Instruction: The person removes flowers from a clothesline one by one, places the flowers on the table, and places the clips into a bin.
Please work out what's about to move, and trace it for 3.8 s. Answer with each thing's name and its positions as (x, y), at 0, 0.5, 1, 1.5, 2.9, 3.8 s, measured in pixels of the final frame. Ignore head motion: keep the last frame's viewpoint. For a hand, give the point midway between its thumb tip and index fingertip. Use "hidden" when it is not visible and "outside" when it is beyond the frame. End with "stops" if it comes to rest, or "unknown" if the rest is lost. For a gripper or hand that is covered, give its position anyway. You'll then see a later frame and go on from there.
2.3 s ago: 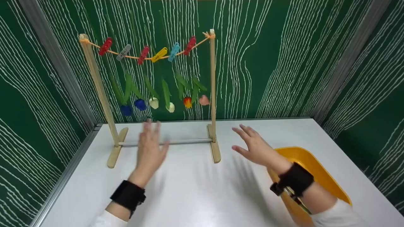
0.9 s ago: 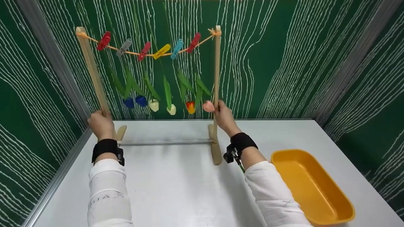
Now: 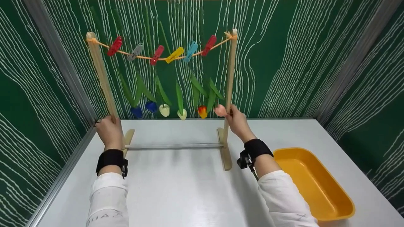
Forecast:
wooden clothesline rack: (175, 146) (183, 154) (192, 162) (195, 168) (199, 175) (208, 176)
left hand: (126, 118) (132, 122) (140, 130) (142, 136) (143, 140) (252, 114)
right hand: (234, 110) (244, 118) (259, 127) (265, 135) (272, 140) (287, 39)

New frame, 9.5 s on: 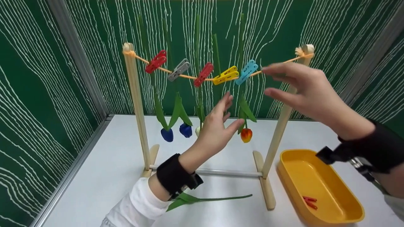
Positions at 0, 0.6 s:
left hand: (245, 105) (259, 91)
right hand: (273, 83) (255, 69)

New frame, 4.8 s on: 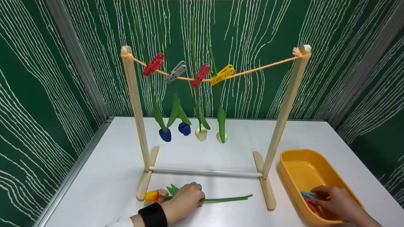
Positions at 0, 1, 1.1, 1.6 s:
left hand: (211, 201) (233, 159) (236, 148) (232, 103)
right hand: (317, 196) (288, 130) (281, 118) (241, 69)

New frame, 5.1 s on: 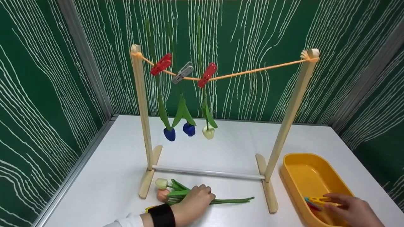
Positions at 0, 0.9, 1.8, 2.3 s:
left hand: (218, 199) (217, 200) (214, 126) (213, 93)
right hand: (329, 200) (323, 210) (301, 144) (269, 69)

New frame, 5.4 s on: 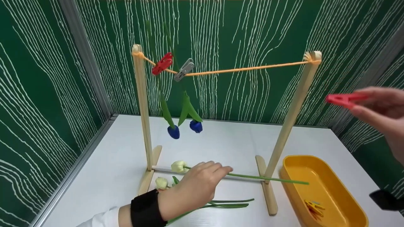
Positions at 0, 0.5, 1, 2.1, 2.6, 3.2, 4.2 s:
white tulip: (220, 173) (202, 181) (194, 187) (193, 194) stops
red clothespin: (345, 100) (332, 157) (313, 193) (310, 202) stops
left hand: (231, 172) (212, 182) (203, 189) (209, 190) (207, 144) (199, 94) (196, 98)
right hand: (360, 100) (344, 157) (324, 193) (315, 203) (314, 183) (277, 163) (196, 71)

